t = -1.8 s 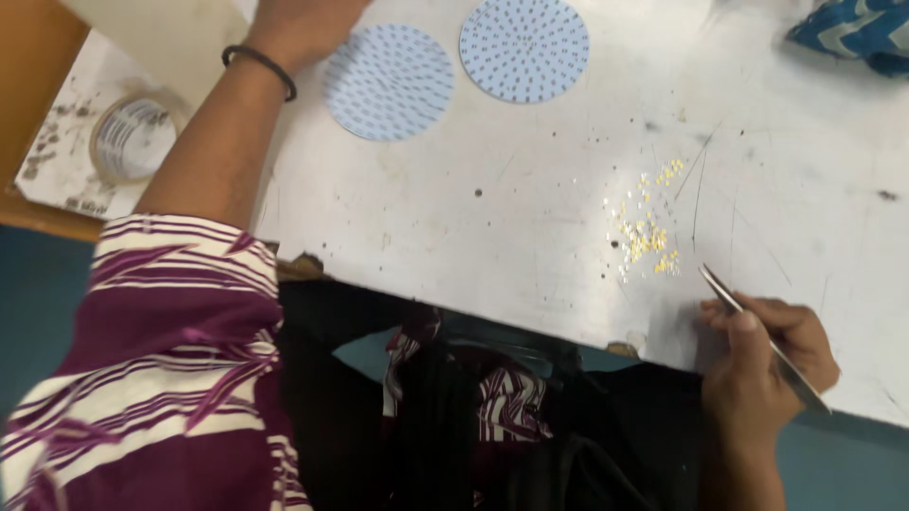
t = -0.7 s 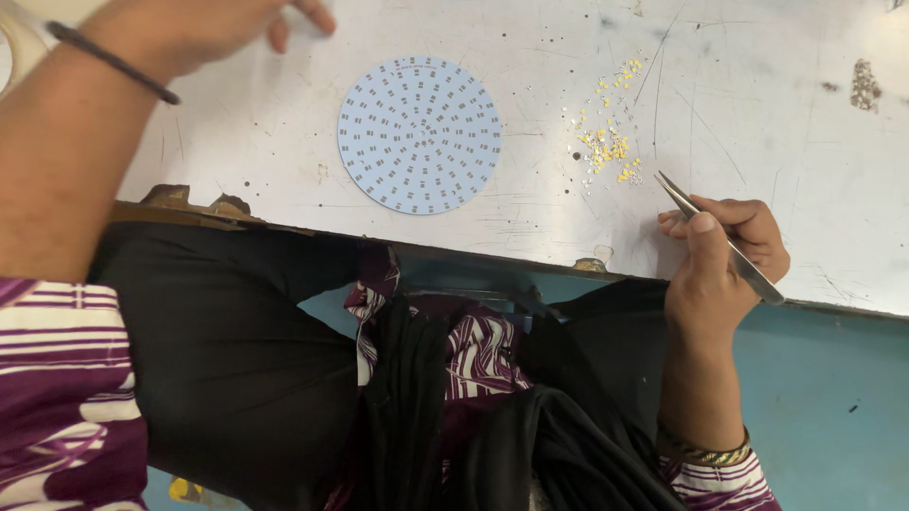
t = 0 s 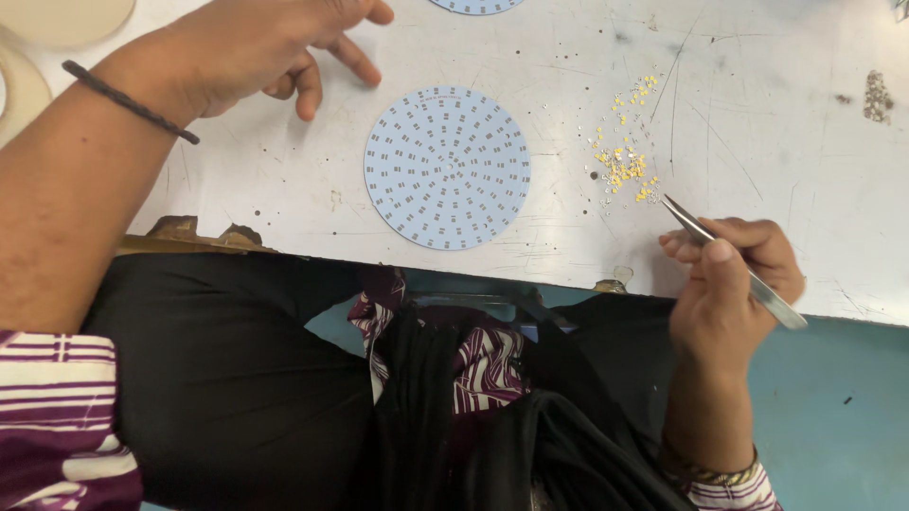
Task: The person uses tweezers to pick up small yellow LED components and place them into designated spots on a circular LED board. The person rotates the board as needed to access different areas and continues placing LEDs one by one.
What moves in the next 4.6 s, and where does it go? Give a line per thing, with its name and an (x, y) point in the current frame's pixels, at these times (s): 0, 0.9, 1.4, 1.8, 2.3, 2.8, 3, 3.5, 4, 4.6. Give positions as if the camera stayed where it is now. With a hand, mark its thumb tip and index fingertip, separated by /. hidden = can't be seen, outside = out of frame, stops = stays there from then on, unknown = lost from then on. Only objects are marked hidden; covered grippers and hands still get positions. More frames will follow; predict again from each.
round pale blue LED board: (447, 168) (444, 174) (451, 181) (463, 184) (467, 188) (463, 184) (459, 192) (435, 201) (444, 178) (465, 166)
metal tweezers: (733, 261) (713, 253) (709, 250) (712, 247) (730, 239) outside outside (577, 39) outside (711, 41)
pile of small yellow LEDs: (625, 162) (625, 162) (625, 162) (625, 162) (625, 162) (625, 162) (625, 162) (628, 123) (645, 109) (651, 121)
left hand: (370, 9)/(379, 18) (378, 10)/(400, 40) (370, 21)/(395, 59) (372, 38)/(403, 73) (375, 30)/(399, 78) (359, 36)/(386, 78) (350, 33)/(383, 77) (338, 28)/(376, 71) (315, 27)/(355, 54) outside/(366, 51)
right hand: (721, 239)/(707, 240) (696, 232)/(685, 228) (692, 228)/(678, 224) (696, 227)/(682, 224) (741, 219)/(674, 224) outside outside (556, 9)/(526, 87) outside (704, 19)/(651, 58)

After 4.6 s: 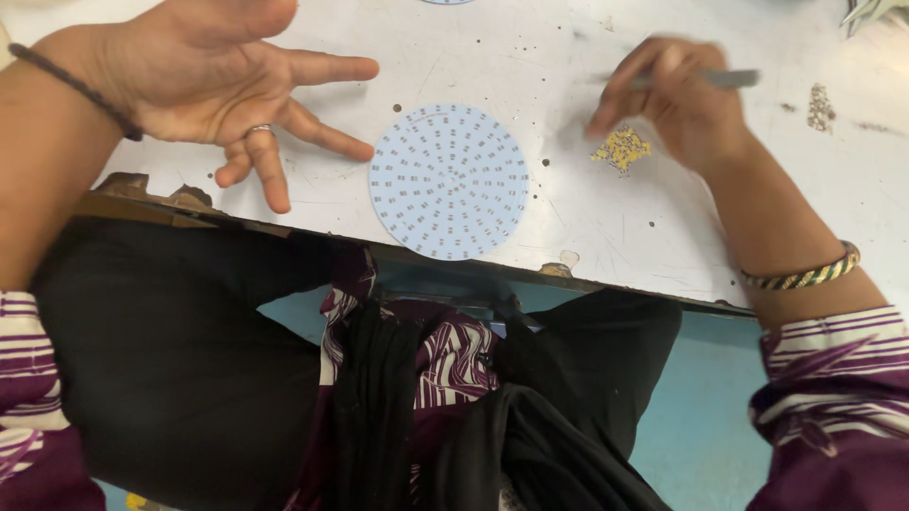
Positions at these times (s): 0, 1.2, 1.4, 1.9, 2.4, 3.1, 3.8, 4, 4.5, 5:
round pale blue LED board: (449, 182) (459, 194) (457, 197) (454, 204) (454, 214) (474, 229) (474, 227) (476, 229) (472, 229) (473, 214)
metal tweezers: (675, 81) (678, 59) (631, 69) (668, 105) (695, 68) (717, 250) (744, 205) (744, 230) (800, 168) (790, 179)
pile of small yellow LEDs: (622, 149) (622, 150) (622, 150) (619, 161) (619, 166) (636, 197) (656, 177) (629, 193) (621, 197) (621, 197)
left hand: (284, 11)/(359, 69) (439, 21)/(451, 46) (438, 21)/(454, 48) (433, 25)/(448, 60) (431, 38)/(449, 73) (453, 44)/(475, 103) (463, 53)/(472, 104) (462, 53)/(473, 103) (458, 68)/(467, 101) (452, 60)/(462, 89)
right hand: (668, 61)/(622, 92) (657, 40)/(621, 61) (624, 56)/(583, 86) (658, 95)/(617, 136) (701, 50)/(649, 71) (735, 215)/(660, 237) (721, 159)/(675, 167) (727, 184)/(681, 181) (825, 175)/(786, 170) (832, 151)/(771, 176)

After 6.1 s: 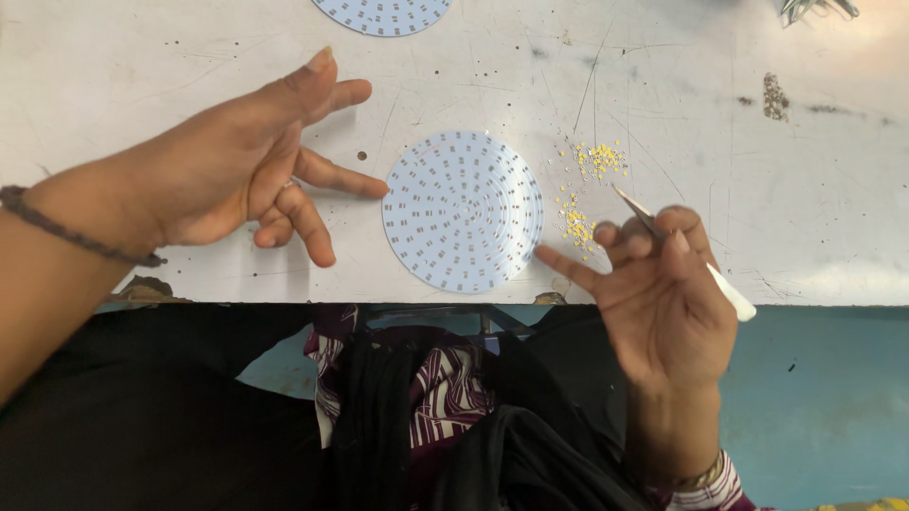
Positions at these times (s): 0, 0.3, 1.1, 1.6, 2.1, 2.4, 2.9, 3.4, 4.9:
round pale blue LED board: (463, 212) (456, 201) (454, 184) (458, 190) (456, 202) (456, 203) (451, 230) (443, 263) (448, 265)
metal tweezers: (683, 251) (708, 235) (661, 287) (637, 306) (627, 285) (626, 283) (600, 321) (551, 307) (614, 242)
left hand: (317, 72)/(363, 89) (360, 44)/(366, 39) (434, 75)/(442, 43) (453, 104)/(467, 68) (447, 113)/(462, 83) (447, 112)/(461, 86) (442, 137)/(460, 110) (456, 176)/(487, 142) (461, 187)/(489, 147)
right hand: (683, 235)/(664, 234) (705, 221)/(689, 200) (628, 281)/(636, 276) (600, 293)/(618, 293) (603, 268)/(614, 265) (600, 267)/(609, 260) (568, 301)/(582, 299) (519, 303)/(531, 291) (593, 233)/(595, 223)

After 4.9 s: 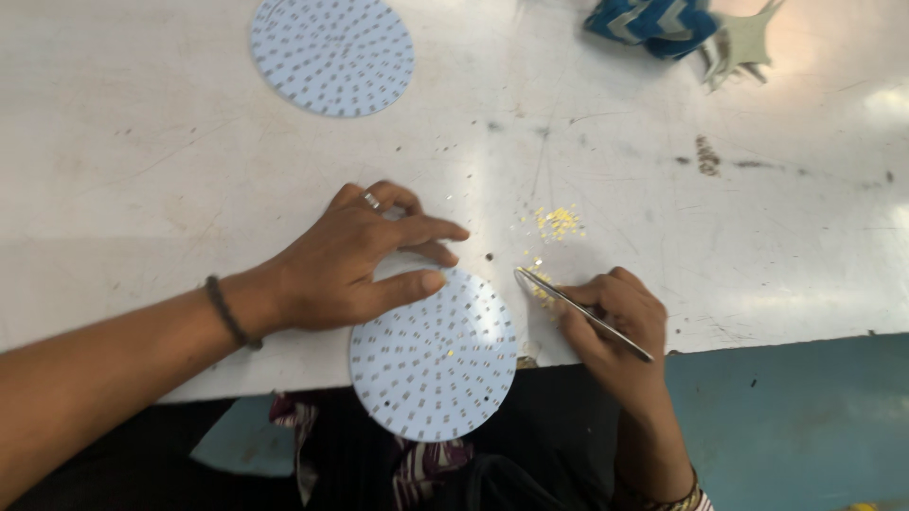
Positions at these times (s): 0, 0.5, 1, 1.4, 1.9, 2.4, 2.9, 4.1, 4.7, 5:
metal tweezers: (584, 314) (551, 359) (544, 351) (637, 290) (592, 293) (588, 291) (594, 327) (505, 375) (605, 304) (594, 305)
right hand: (563, 306)/(565, 296) (525, 369)/(529, 354) (520, 366)/(518, 347) (613, 278)/(612, 278) (567, 285)/(576, 279) (563, 285)/(572, 276) (563, 306)/(573, 307) (472, 374)/(480, 354) (584, 290)/(588, 284) (568, 294)/(578, 286)

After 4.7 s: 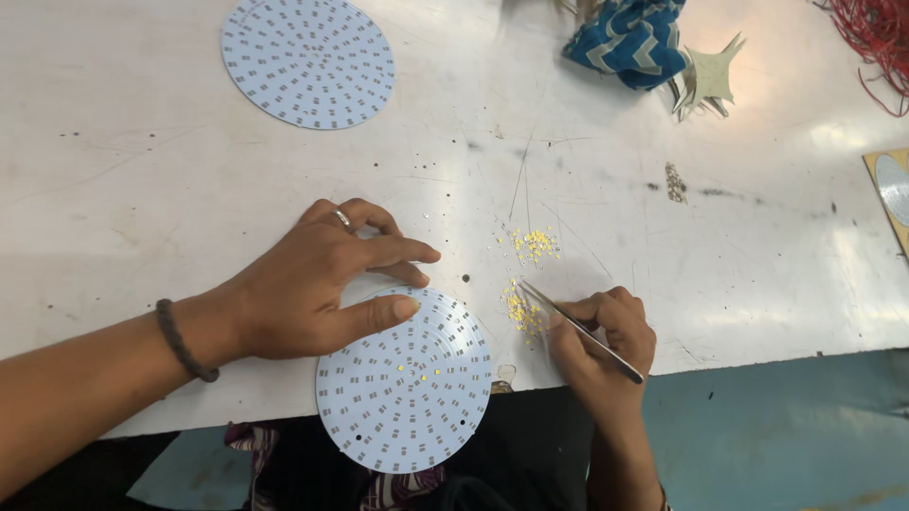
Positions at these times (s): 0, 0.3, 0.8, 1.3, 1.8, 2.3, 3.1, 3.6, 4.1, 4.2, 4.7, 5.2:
round pale blue LED board: (405, 379) (405, 376) (405, 376) (406, 376) (400, 376) (399, 378) (414, 362) (410, 365) (400, 373) (399, 374) (399, 375) (404, 357)
metal tweezers: (581, 331) (570, 331) (565, 332) (565, 329) (544, 396) (526, 400) (591, 367) (591, 372) (509, 410) (508, 410) (588, 421) (560, 401)
left hand: (413, 315)/(432, 262) (416, 317)/(431, 263) (415, 317)/(430, 263) (413, 318)/(429, 264) (413, 311)/(426, 256) (408, 308)/(422, 255) (410, 309)/(429, 253) (409, 303)/(429, 251) (412, 308)/(425, 255) (410, 309)/(424, 255) (411, 308)/(423, 256) (402, 278)/(414, 230)
right hand: (560, 317)/(565, 311) (545, 320)/(555, 312) (538, 321)/(546, 313) (540, 319)/(546, 310) (515, 401)/(518, 385) (498, 403)/(508, 390) (566, 362)/(576, 354) (561, 361)/(573, 358) (476, 404)/(491, 391) (477, 404)/(491, 391) (571, 406)/(561, 401) (577, 405)/(572, 426)

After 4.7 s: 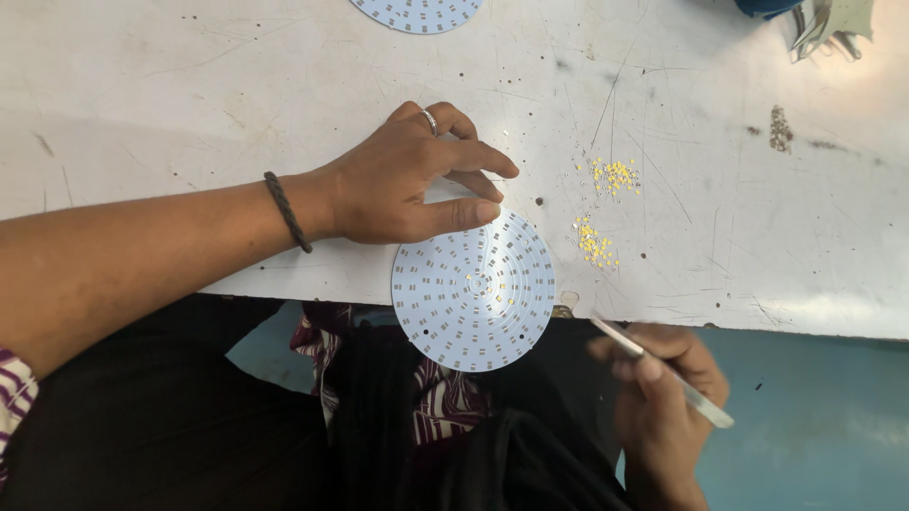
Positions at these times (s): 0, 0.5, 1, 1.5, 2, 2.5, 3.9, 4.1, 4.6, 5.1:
round pale blue LED board: (473, 288) (481, 269) (492, 217) (479, 203) (509, 181) (509, 181) (509, 181) (509, 181) (537, 217) (547, 212)
metal tweezers: (662, 370) (636, 343) (646, 288) (672, 272) (678, 322) (718, 347) (759, 311) (728, 304) (670, 348) (668, 332)
left hand: (493, 223)/(508, 178) (488, 192)/(502, 150) (456, 129)/(463, 90) (441, 105)/(449, 77) (565, 309)/(607, 251) (611, 317)/(568, 312) (491, 163)/(417, 155) (436, 61)/(418, 61) (479, 104)/(466, 103) (516, 140)/(507, 120)
right hand: (645, 352)/(633, 347) (656, 348)/(646, 370) (667, 298)/(652, 320) (697, 291)/(676, 319) (688, 323)/(653, 314) (710, 330)/(676, 312) (767, 313)/(740, 291) (720, 302)/(710, 283) (644, 340)/(661, 337) (644, 315)/(657, 312)

